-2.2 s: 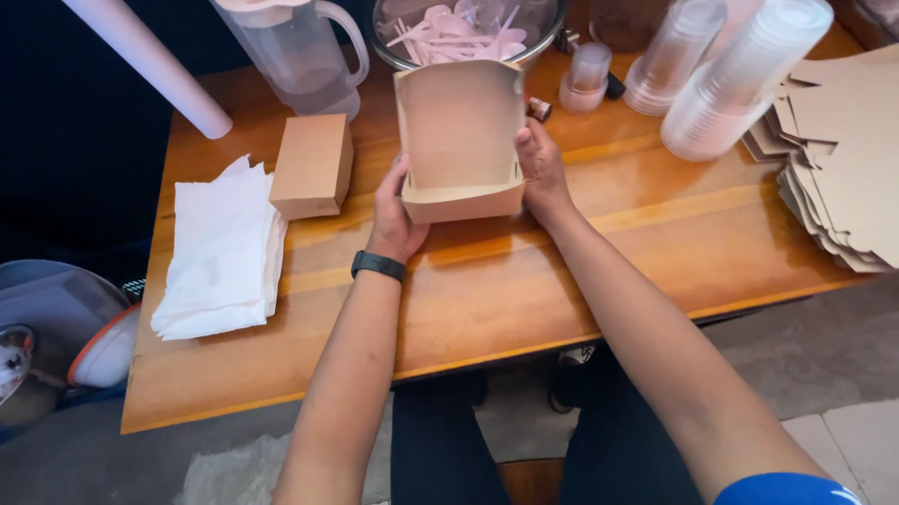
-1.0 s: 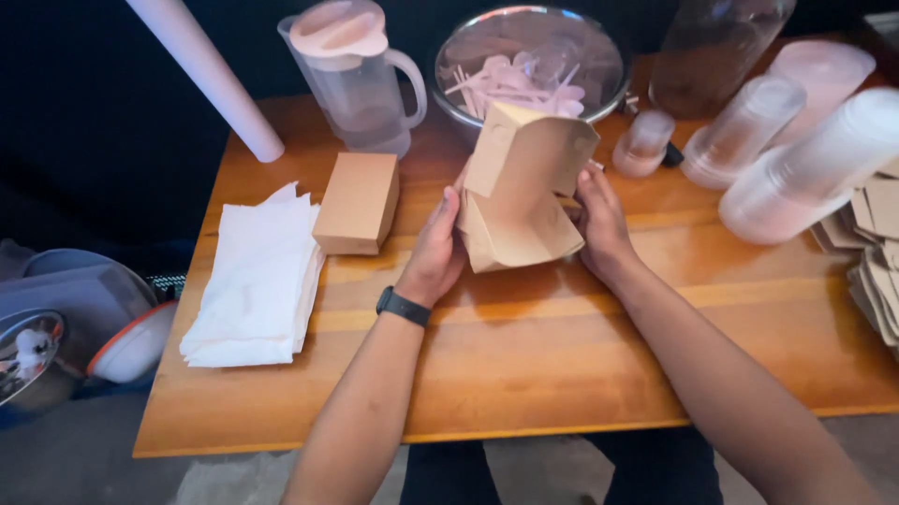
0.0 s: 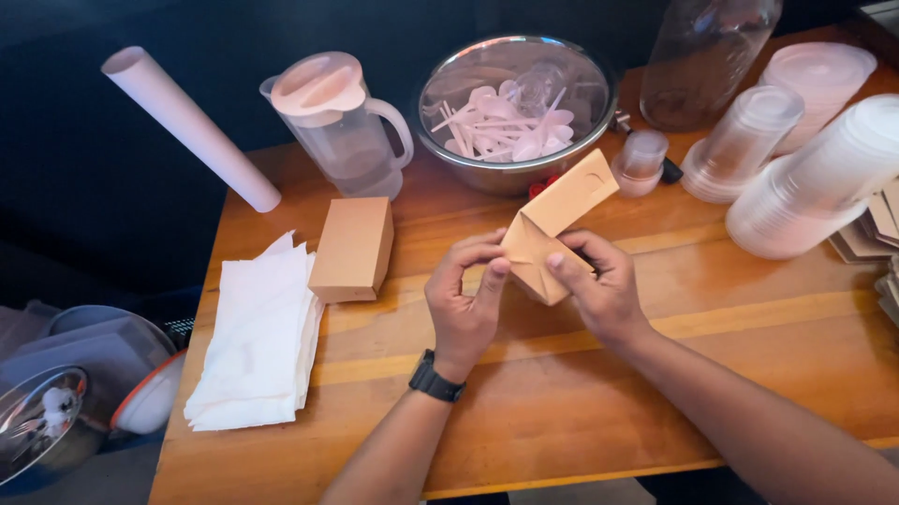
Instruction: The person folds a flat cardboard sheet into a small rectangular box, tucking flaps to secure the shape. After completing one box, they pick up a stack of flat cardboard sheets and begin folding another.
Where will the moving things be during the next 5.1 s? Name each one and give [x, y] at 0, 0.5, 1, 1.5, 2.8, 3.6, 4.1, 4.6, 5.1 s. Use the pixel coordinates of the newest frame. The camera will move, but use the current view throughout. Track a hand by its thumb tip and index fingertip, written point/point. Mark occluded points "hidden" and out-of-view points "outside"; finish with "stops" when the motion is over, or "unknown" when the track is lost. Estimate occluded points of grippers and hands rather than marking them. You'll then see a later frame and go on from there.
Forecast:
folded brown cardboard box: [553, 231] [556, 238] [557, 247] [561, 231] [548, 215] [520, 212] [510, 233] [525, 239] [502, 229]
left hand: [505, 258]/[503, 248] [518, 266]/[508, 257] [519, 263]/[507, 256] [532, 270]/[514, 246] [542, 271]/[544, 268] [453, 236]/[446, 222] [448, 232]/[441, 217] [563, 312]/[480, 210] [498, 260]/[468, 206]
right hand: [554, 257]/[547, 254] [559, 252]/[547, 262] [542, 270]/[539, 254] [548, 245]/[549, 249] [570, 251]/[551, 241] [576, 229]/[595, 178] [553, 262]/[545, 227] [569, 224]/[583, 190] [572, 221]/[574, 190]

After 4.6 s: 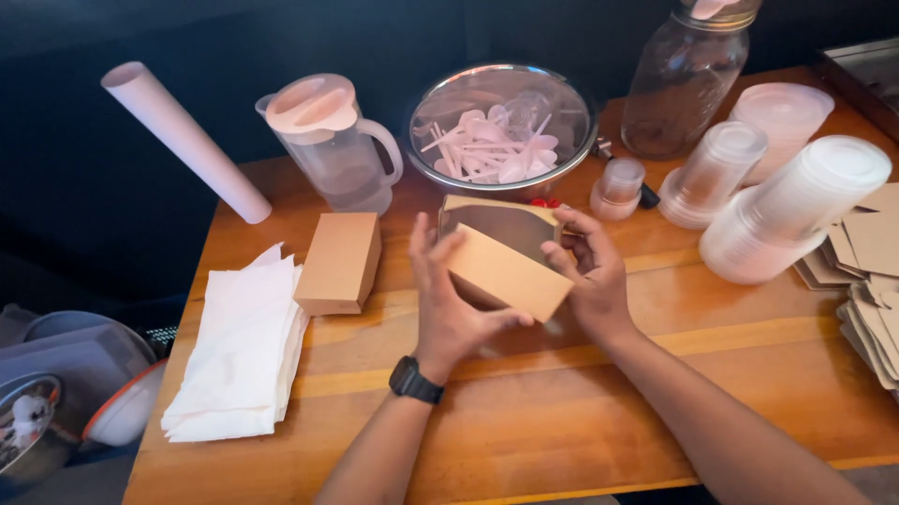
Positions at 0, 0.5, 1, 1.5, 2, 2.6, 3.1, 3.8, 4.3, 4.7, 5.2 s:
folded brown cardboard box: [506, 258] [483, 247] [476, 250] [483, 243] [499, 257] [493, 264] [496, 257] [509, 265] [484, 267] [467, 260] [455, 262]
left hand: [539, 329]/[462, 229] [479, 277]/[451, 225] [507, 298]/[431, 230] [524, 313]/[459, 231] [455, 254]/[446, 231] [469, 292]/[459, 233] [509, 322]/[471, 249] [517, 312]/[490, 229] [484, 275]/[493, 254] [459, 265]/[486, 248] [467, 273]/[447, 234]
right hand: [548, 244]/[562, 213] [552, 242]/[555, 212] [557, 249]/[550, 221] [532, 281]/[545, 226] [509, 289]/[525, 232] [512, 295]/[504, 254] [525, 275]/[540, 213] [543, 258]/[572, 240] [528, 281]/[527, 247] [499, 302]/[491, 293] [502, 338]/[502, 244]

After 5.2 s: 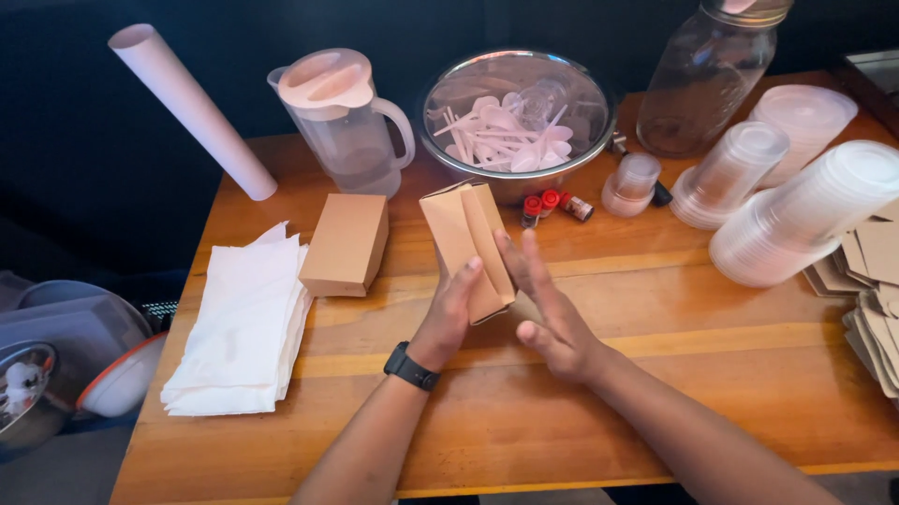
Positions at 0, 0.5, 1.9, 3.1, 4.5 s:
folded brown cardboard box: [469, 250] [408, 205] [316, 221] stops
flat die-cut cardboard sheet: [881, 255] [881, 255] [881, 255] outside [508, 337]
left hand: [479, 261]/[460, 221] [431, 250]/[364, 186] [405, 335]/[394, 318] [511, 326]/[509, 305] [465, 307]/[470, 280]
right hand: [516, 328]/[520, 233] [531, 280]/[532, 226] [472, 361]/[508, 390] outside [526, 451]/[520, 462]

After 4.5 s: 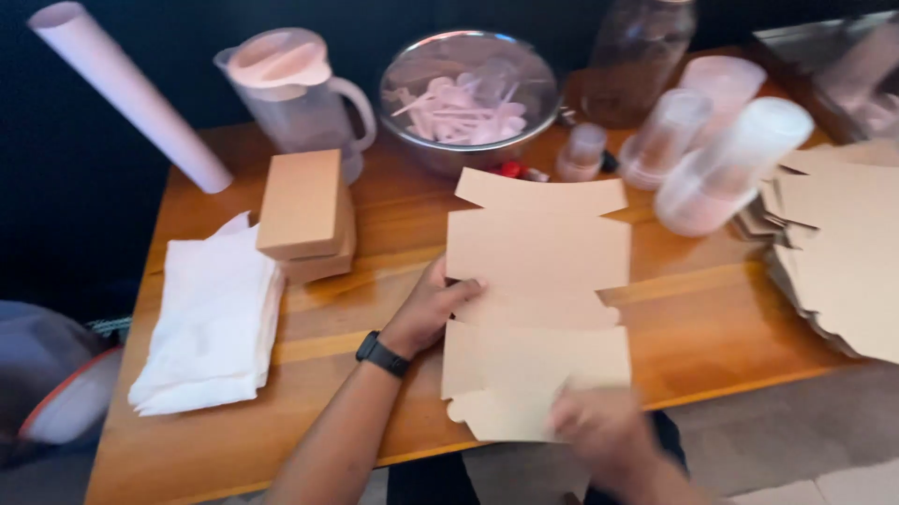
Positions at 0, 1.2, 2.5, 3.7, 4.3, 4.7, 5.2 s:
flat die-cut cardboard sheet: [537, 306] [547, 343] [539, 343] [546, 350] [547, 351] [541, 351] [503, 336]
left hand: [483, 283]/[484, 256] [472, 257]/[468, 231] [472, 244]/[467, 226] [471, 267]/[485, 271] [516, 300]/[495, 266] [519, 286]/[498, 253] [487, 286]/[477, 219]
right hand: [559, 417]/[553, 428] [602, 190]/[553, 207] [553, 229]/[544, 207] [561, 240]/[546, 243] [550, 267]/[530, 257] [532, 272]/[518, 255] [527, 273]/[515, 231]

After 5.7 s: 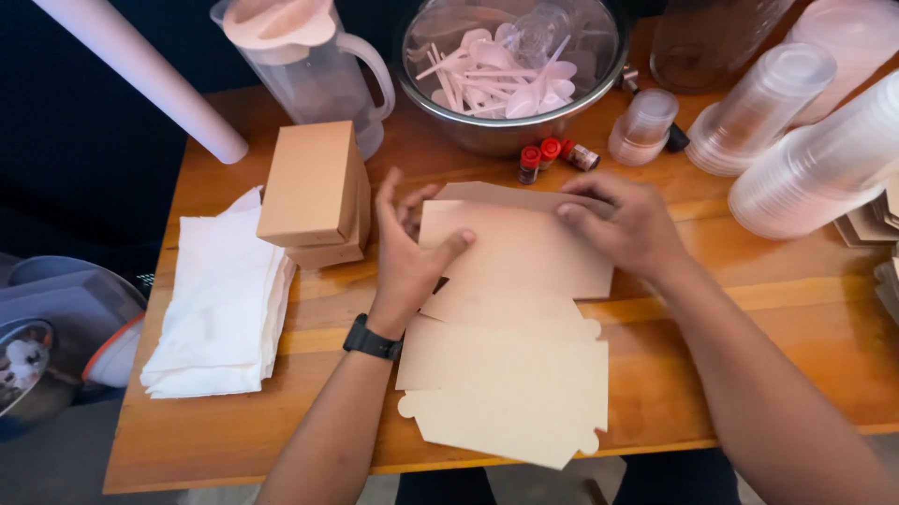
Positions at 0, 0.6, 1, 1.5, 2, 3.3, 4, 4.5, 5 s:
flat die-cut cardboard sheet: [511, 323] [528, 309] [530, 311] [531, 282] [538, 289] [544, 285] [520, 252] [539, 300] [551, 324]
left hand: [472, 236]/[390, 170] [448, 226]/[457, 229] [482, 242]/[481, 230] [478, 228]/[469, 212] [493, 240]/[487, 221] [486, 266]/[496, 237] [475, 250]/[465, 222] [473, 269]/[475, 244] [484, 280]/[493, 274]
right hand: [562, 213]/[558, 194] [568, 199]/[593, 144] [633, 142]/[573, 141] [583, 221]/[572, 205] [559, 202]/[557, 205] [596, 243]/[588, 222] [572, 218]/[581, 193] [576, 242]/[562, 227] [548, 256]/[533, 235]

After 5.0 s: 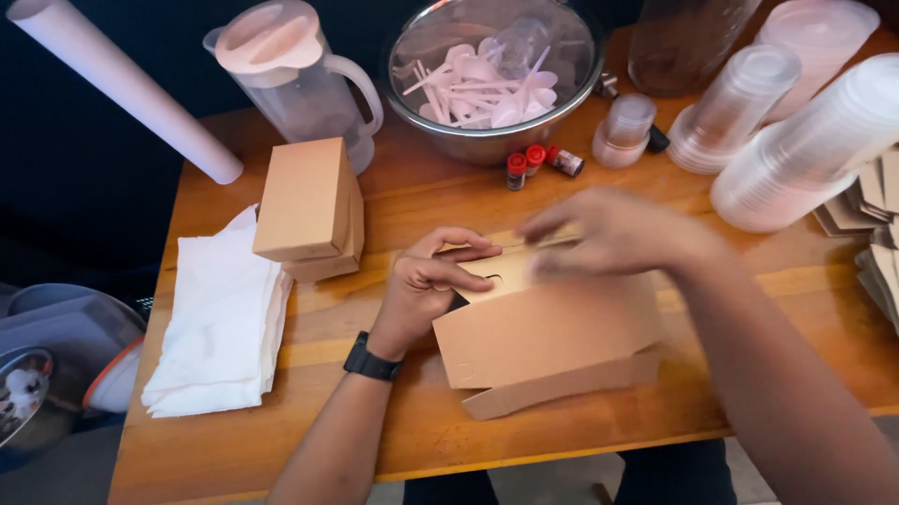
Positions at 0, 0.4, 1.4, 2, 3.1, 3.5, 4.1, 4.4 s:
flat die-cut cardboard sheet: [545, 325] [538, 307] [505, 299] [509, 266] [544, 230] [554, 232] [544, 233] [547, 222]
left hand: [477, 286]/[485, 279] [456, 255]/[447, 212] [408, 221]/[457, 215] [416, 232]/[436, 228] [453, 258]/[445, 244] [464, 285]/[469, 260] [490, 294]/[476, 270] [468, 258]/[479, 255]
right hand: [538, 259]/[523, 240] [524, 262]/[528, 237] [577, 202]/[555, 187] [622, 310]/[547, 199] [620, 161]/[654, 125] [629, 157]/[677, 105] [613, 144]/[647, 107] [618, 143]/[639, 134]

